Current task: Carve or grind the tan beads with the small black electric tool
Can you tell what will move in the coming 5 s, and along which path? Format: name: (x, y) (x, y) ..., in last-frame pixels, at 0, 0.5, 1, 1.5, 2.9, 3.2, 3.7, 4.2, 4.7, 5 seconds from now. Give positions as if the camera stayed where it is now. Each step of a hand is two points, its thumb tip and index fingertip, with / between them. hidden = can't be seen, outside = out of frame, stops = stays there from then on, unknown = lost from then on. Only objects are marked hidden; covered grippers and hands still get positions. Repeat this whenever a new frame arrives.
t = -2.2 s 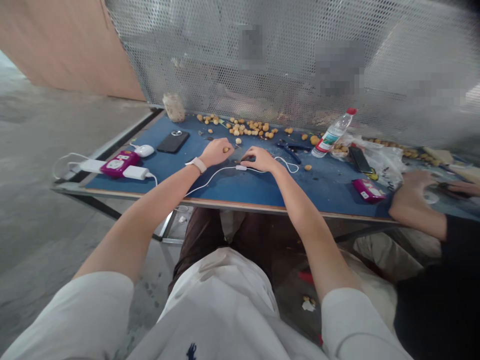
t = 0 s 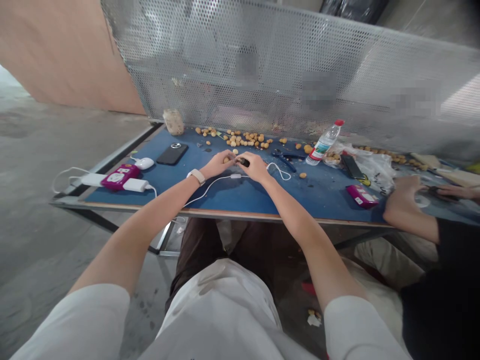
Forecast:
tan bead: (231, 157) (225, 157) (222, 155) (221, 154) (229, 167) (234, 176) (233, 173) (232, 166) (228, 157) (228, 159)
left hand: (236, 162)/(235, 161) (233, 161)/(233, 160) (234, 157)/(233, 158) (234, 156)/(233, 157) (238, 172)/(236, 168) (241, 182)/(234, 180) (239, 179)/(236, 177) (236, 172)/(236, 166) (236, 162)/(232, 159) (236, 164)/(232, 160)
right hand: (236, 163)/(233, 161) (237, 166)/(239, 163) (238, 162)/(233, 163) (238, 162)/(233, 164) (246, 165)/(242, 161) (247, 162)/(245, 160) (245, 162)/(245, 160) (241, 160)/(243, 160) (236, 164)/(237, 168) (235, 165)/(236, 169)

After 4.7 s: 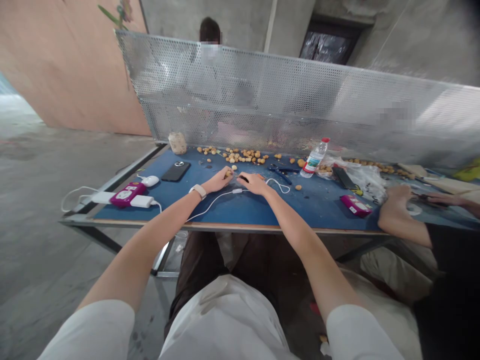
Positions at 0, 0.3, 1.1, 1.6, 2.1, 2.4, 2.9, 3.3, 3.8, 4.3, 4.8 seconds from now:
small black electric tool: (245, 179) (244, 180) (244, 181) (244, 180) (244, 181) (244, 181) (245, 179) (244, 181) (245, 180) (245, 180) (262, 170)
tan bead: (229, 173) (229, 175) (228, 178) (230, 175) (229, 176) (229, 176) (230, 177) (230, 177) (230, 177) (229, 183) (234, 188)
left hand: (236, 177)/(232, 175) (236, 179)/(232, 176) (232, 186)/(233, 176) (239, 182)/(234, 177) (238, 183)/(235, 177) (238, 184)/(235, 177) (239, 185)/(235, 178) (239, 185)/(235, 178) (235, 185)/(234, 177) (233, 190)/(230, 187) (240, 195)/(234, 192)
right hand: (236, 179)/(237, 182) (235, 180)/(236, 183) (235, 181)/(236, 184) (235, 181)/(236, 184) (235, 180)/(237, 185) (235, 180)/(237, 184) (235, 179)/(238, 184) (235, 181)/(236, 185) (235, 180)/(238, 185) (235, 181)/(240, 186) (261, 174)/(259, 173)

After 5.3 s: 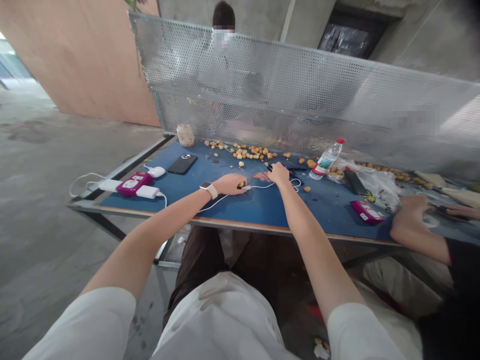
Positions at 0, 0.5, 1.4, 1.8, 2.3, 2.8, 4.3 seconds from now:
small black electric tool: (270, 168) (271, 168) (273, 165) (255, 163) (248, 170) (251, 174) (250, 176)
tan bead: (241, 185) (242, 186) (241, 182) (233, 168) (237, 169) stops
left hand: (246, 190)/(243, 188) (246, 190)/(243, 190) (247, 185)/(241, 187) (239, 171)/(238, 171) stops
right hand: (269, 171)/(270, 170) (270, 171)/(272, 170) (272, 168)/(272, 167) (245, 162)/(246, 165) (235, 168)/(242, 174) (244, 175)/(240, 174) (244, 176)/(238, 174)

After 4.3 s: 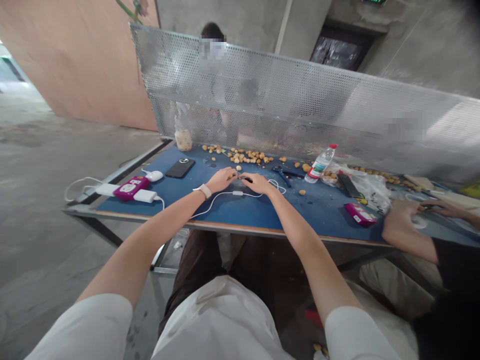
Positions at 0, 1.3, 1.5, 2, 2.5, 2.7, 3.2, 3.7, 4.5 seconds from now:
right hand: (241, 180)/(236, 178) (240, 181)/(237, 183) (240, 181)/(237, 183) (236, 195)/(240, 191) (236, 195)/(240, 194) (235, 195)/(240, 194) (236, 181)/(242, 187) (237, 176)/(241, 183) (243, 179)/(241, 177)

